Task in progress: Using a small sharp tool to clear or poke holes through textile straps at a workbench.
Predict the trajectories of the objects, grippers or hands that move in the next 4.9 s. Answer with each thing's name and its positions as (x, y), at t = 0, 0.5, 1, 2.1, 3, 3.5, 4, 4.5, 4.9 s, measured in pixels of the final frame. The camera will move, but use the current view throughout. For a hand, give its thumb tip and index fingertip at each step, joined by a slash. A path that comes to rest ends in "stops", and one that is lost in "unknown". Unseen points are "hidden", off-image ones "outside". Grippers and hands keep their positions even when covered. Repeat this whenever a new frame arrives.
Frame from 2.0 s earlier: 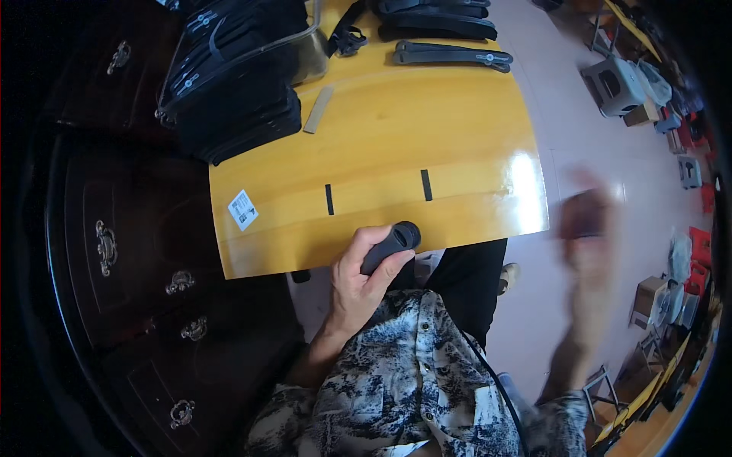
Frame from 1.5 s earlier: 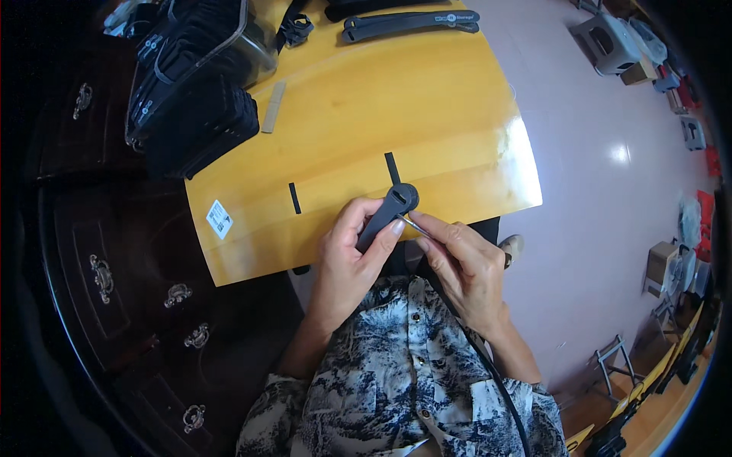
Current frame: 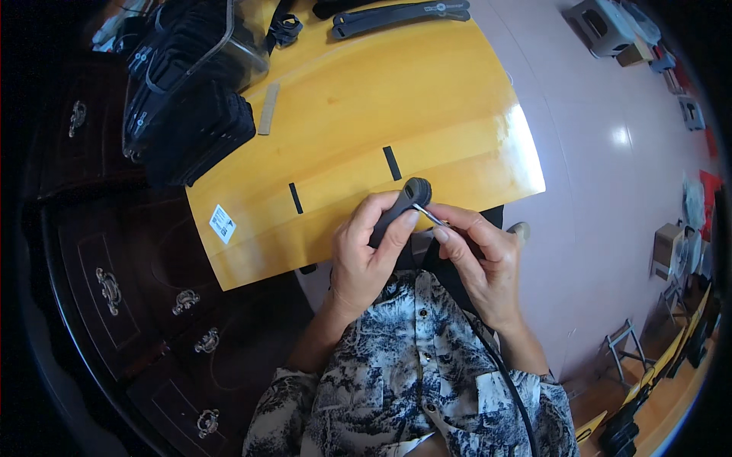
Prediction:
stack of dark gray straps: (397, 213) (404, 203) (405, 211) (407, 200) (408, 214) (401, 226) (395, 243) (398, 257) (390, 187)
small pointed metal tool: (430, 215) (419, 221) (433, 220) (433, 202) (440, 208) (446, 218) (442, 239) (436, 262) hidden
left hand: (408, 217)/(398, 199) (403, 217)/(407, 203) (416, 222)/(403, 199) (417, 208)/(405, 184) (423, 222)/(409, 204) (422, 233)/(407, 214) (418, 258)/(407, 235) (422, 274)/(418, 237) unknown
right hand: (440, 232)/(436, 209) (435, 243)/(430, 212) (449, 241)/(448, 214) (443, 219)/(430, 206) (448, 221)/(448, 203) (456, 230)/(448, 208) (455, 248)/(442, 221) (458, 273)/(442, 251) (511, 254)/(507, 226)

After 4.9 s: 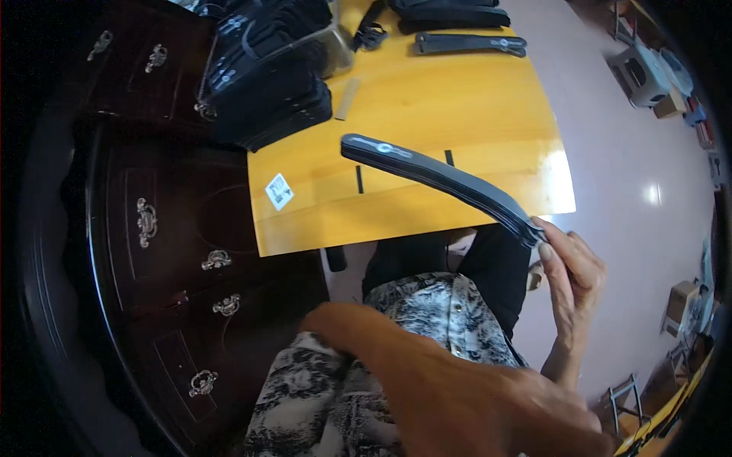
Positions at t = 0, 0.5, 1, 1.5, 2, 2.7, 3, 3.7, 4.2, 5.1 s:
stack of dark gray straps: (448, 177) (448, 174) (446, 164) (418, 178) (418, 180) (432, 147) (492, 161) (540, 221) (444, 166) (396, 158)
small pointed metal tool: hidden hidden hidden (504, 221) (491, 204) (527, 211) (530, 199) (619, 121) (612, 98) (452, 75)
single gray strap with logo: hidden hidden hidden hidden hidden hidden hidden (577, 148) (593, 99) (512, 75)
right hand: (541, 247)/(539, 221) (538, 251)/(539, 226) (533, 245)/(539, 214) (518, 243)/(517, 215) (508, 224)/(505, 205) (506, 224)/(515, 206) (494, 220)/(494, 184) (605, 114)/(599, 123) (604, 93)/(606, 103) (460, 83)/(467, 79)

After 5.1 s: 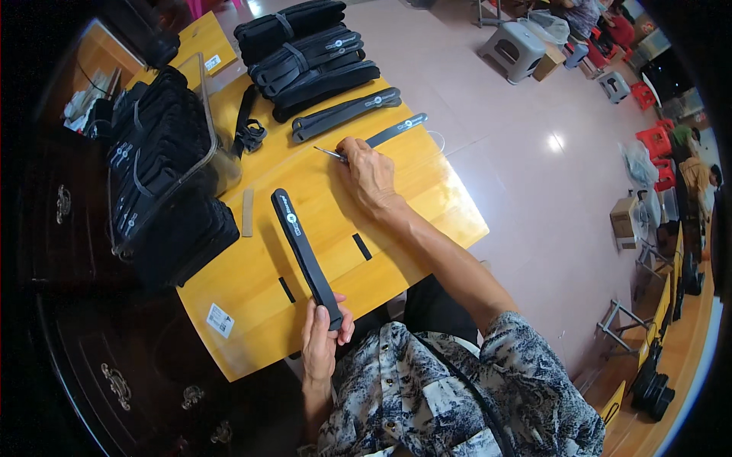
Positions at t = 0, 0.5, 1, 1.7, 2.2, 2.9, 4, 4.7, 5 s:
stack of dark gray straps: (307, 260) (285, 260) (305, 301) (309, 319) (309, 320) (319, 334) (328, 339) (328, 292) (344, 289)
small pointed metal tool: (332, 154) (357, 193) (392, 311) (393, 302) (393, 301) (393, 296) (395, 284) hidden hidden
single gray strap with logo: (387, 134) (374, 143) stops
left hand: (317, 305)/(340, 297) (320, 304)/(334, 287) (354, 299)/(348, 276) (367, 298)/(353, 286) (366, 298)/(346, 287) (372, 298)/(346, 292) (376, 298)/(355, 292) (362, 313)/(362, 289) (374, 320)/(379, 285)
right hand: (341, 160)/(346, 152) (369, 202)/(371, 192) (407, 319)/(400, 303) (409, 313)/(401, 295) (407, 312)/(396, 292) (408, 309)/(395, 289) (407, 292)/(401, 267) (420, 308)/(395, 292) (432, 316)/(404, 303)

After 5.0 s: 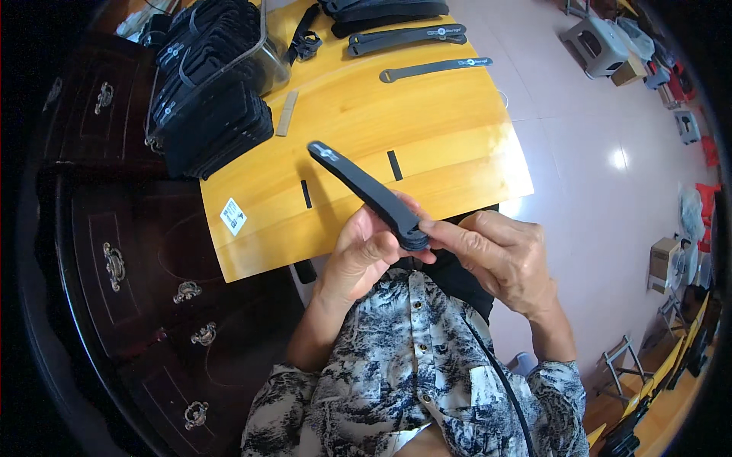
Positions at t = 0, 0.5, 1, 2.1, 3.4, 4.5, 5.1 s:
stack of dark gray straps: (368, 190) (347, 199) (343, 180) (405, 169) (421, 210) (316, 181) (315, 183)
small pointed metal tool: hidden hidden (429, 235) (463, 144) hidden (425, 96) (423, 206)
single gray strap with logo: hidden hidden hidden (443, 174) (581, 102) (469, 94) (442, 99)
left hand: (392, 232)/(409, 200) (416, 254)/(405, 223) (416, 239)/(411, 214) (419, 256)/(435, 245) (389, 279)/(399, 288) (354, 227)/(374, 212) (361, 203)/(365, 175)
right hand: (459, 253)/(432, 223) (447, 246)/(427, 222) (434, 243)/(416, 208) (471, 163)/(469, 156) (604, 99)/(602, 106) (427, 108)/(434, 96) (429, 216)/(429, 195)

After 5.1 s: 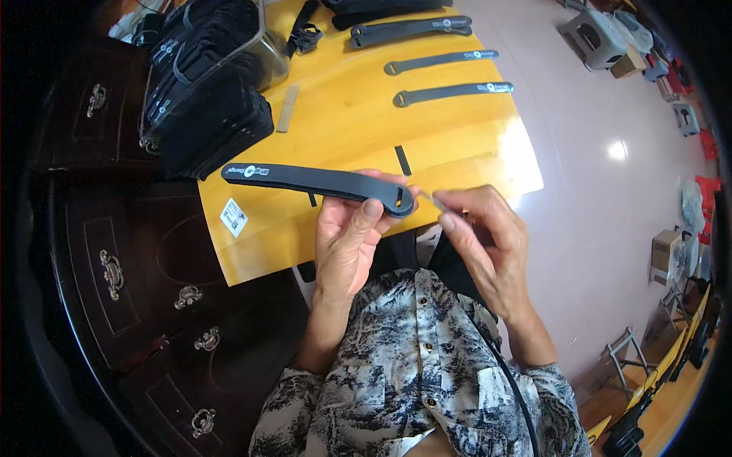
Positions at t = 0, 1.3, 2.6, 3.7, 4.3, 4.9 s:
stack of dark gray straps: (320, 182) (326, 218) (340, 255) (388, 276) (341, 234) (347, 194)
small pointed metal tool: (440, 206) (428, 217) (433, 212) (436, 201) (437, 206) hidden
left hand: (373, 202)/(375, 171) (396, 207)/(380, 186) (409, 211)/(384, 191) (412, 217)/(409, 207) (407, 217)/(383, 195) (428, 208)/(421, 172)
right hand: (446, 216)/(446, 193) (441, 236)/(437, 205) (443, 233)/(440, 201) (442, 218)/(437, 194) (451, 214)/(443, 180) (459, 227)/(445, 193)

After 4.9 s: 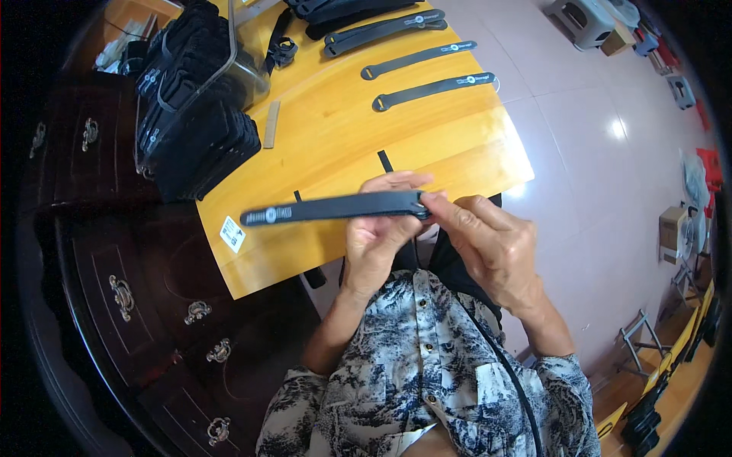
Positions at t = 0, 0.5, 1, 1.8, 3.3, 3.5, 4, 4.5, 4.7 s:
stack of dark gray straps: (335, 207) (322, 217) (334, 199) (409, 181) (387, 186) (388, 171) (335, 180) (330, 199) (319, 200)
small pointed metal tool: hidden hidden hidden hidden hidden hidden (434, 119) (450, 131) (452, 187)
single gray strap with logo: hidden hidden hidden (441, 178) (601, 105) (499, 121) (493, 112) (462, 119) (462, 119)
left hand: (415, 213)/(406, 178) (420, 232)/(422, 207) (417, 234)/(415, 205) (434, 254)/(444, 259) (384, 260)/(403, 275) (371, 233)/(419, 249) (370, 234)/(401, 217) (365, 231)/(385, 211) (363, 221)/(379, 203)
right hand: (448, 229)/(429, 197) (450, 236)/(428, 206) (440, 243)/(428, 210) (466, 177)/(451, 150) (597, 112)/(601, 113) (508, 130)/(513, 121) (451, 132)/(458, 132) (448, 141)/(454, 122) (460, 203)/(458, 181)

